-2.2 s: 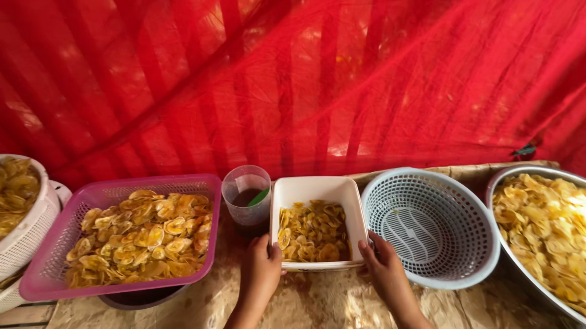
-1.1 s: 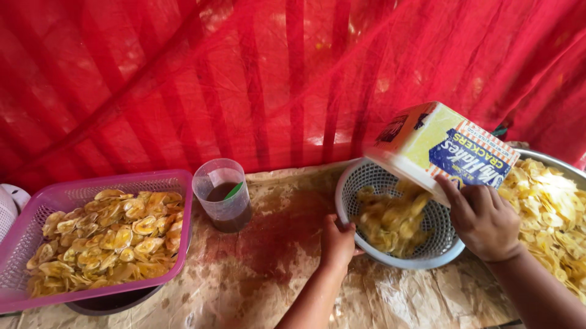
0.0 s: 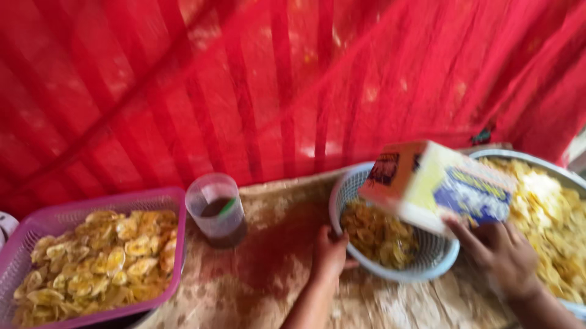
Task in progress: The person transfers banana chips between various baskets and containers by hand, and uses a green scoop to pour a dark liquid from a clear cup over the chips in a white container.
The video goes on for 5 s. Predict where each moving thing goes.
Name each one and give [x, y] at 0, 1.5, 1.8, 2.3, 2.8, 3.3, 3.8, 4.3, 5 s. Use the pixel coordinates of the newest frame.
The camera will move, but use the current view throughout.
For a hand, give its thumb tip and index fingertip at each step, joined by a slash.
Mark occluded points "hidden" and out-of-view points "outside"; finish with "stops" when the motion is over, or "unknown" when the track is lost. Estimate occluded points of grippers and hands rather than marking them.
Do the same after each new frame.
white square plastic cracker tub: [438, 187] [285, 264] [292, 252] [293, 250] [293, 249] [296, 243] [293, 236] stops
handful of banana chips: hidden hidden hidden hidden hidden [530, 248] [571, 261] [544, 182] [289, 250]
left hand: [346, 231]/[342, 229] [244, 293]/[228, 275] [253, 274]/[238, 256] [254, 270]/[241, 253] [254, 268]/[242, 251] [255, 263]/[244, 247] [252, 254]/[244, 240] stops
right hand: [468, 233]/[446, 212] [372, 255]/[376, 232] [515, 236]/[572, 237] [493, 242]/[528, 218] [492, 235]/[519, 213] [513, 235]/[530, 223] [551, 222]/[566, 214] [550, 155]/[532, 136] [291, 239]/[291, 219]

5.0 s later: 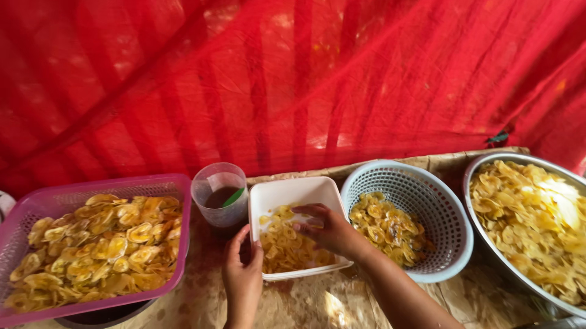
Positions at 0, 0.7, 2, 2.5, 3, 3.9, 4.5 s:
handful of banana chips: hidden hidden hidden hidden hidden [516, 246] [581, 257]
right hand: [297, 231]/[297, 211] [496, 217]/[513, 195] unknown

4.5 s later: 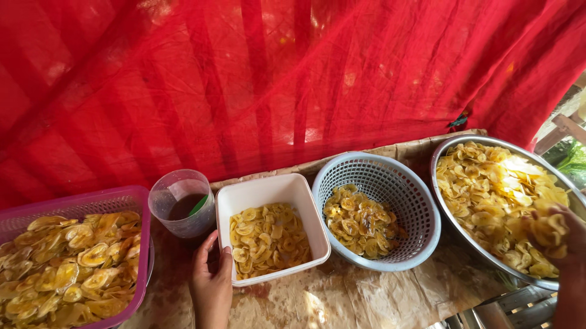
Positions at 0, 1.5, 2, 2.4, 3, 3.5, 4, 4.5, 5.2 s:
green plastic scoop: [198, 206] [198, 206] [188, 211] [201, 200] [225, 179] [282, 210] [196, 192] [193, 205] [243, 179]
left hand: [229, 248]/[221, 233] [152, 186]/[137, 176] [157, 194]/[152, 195] [164, 196]/[159, 198] [151, 201]/[144, 185] [163, 206]/[153, 194] [169, 209]/[156, 194] stops
right hand: [541, 207]/[542, 199] [205, 199]/[202, 188] [196, 203]/[198, 198] [209, 189]/[208, 191] [257, 172]/[253, 176] [310, 220]/[303, 209] [215, 185]/[211, 182] [198, 194]/[203, 195] [275, 171]/[272, 179]

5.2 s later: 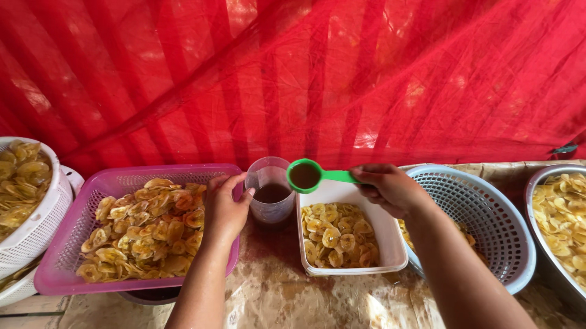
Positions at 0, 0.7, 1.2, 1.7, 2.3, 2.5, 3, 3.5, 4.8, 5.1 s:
green plastic scoop: [321, 175] [332, 165] [262, 197] [277, 182] [355, 196] [360, 197] [272, 190] [272, 185] [296, 198] [296, 198]
left hand: [252, 190]/[244, 175] [250, 191]/[241, 176] [250, 189]/[241, 174] [251, 189]/[243, 175] [251, 191]/[242, 175] [250, 191]/[242, 175] [246, 179]/[236, 177] [246, 181]/[235, 178] [305, 233]/[302, 222] [304, 241]/[296, 218]
right hand: [355, 172]/[351, 179] [360, 168]/[356, 162] [275, 186]/[276, 184] [305, 170]/[303, 173] [379, 193]/[376, 189] [381, 208]/[379, 198] [285, 179]/[280, 176] [293, 170]/[292, 171] [374, 210]/[389, 192] [401, 236]/[415, 206]

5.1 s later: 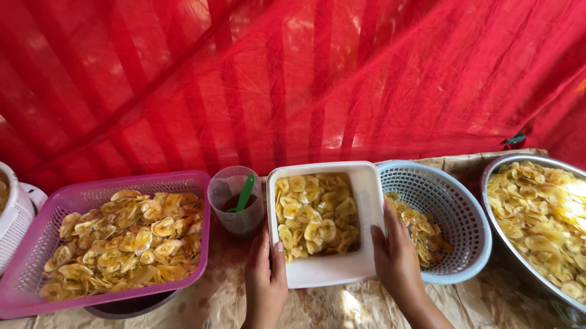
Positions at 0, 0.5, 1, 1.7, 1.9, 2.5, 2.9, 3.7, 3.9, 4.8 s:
white square plastic cracker tub: [326, 224] [327, 228] [323, 238] [320, 233] [318, 223] [321, 244] [323, 234] [317, 236] [319, 246] [322, 242]
left hand: [277, 243]/[269, 221] [279, 240]/[274, 221] [276, 251]/[271, 231] [274, 250]/[269, 231] [274, 245]/[270, 227] [277, 259]/[270, 240] [277, 253]/[273, 233] [271, 264]/[268, 249] [274, 261]/[268, 243] [277, 258]/[271, 237]
right hand: [371, 232]/[383, 203] [374, 240]/[381, 210] [371, 245]/[373, 213] [371, 242]/[373, 214] [368, 237]/[368, 209] [373, 248]/[368, 218] [372, 250]/[373, 217] [368, 245]/[367, 221] [368, 252]/[368, 224] [370, 253]/[370, 222]

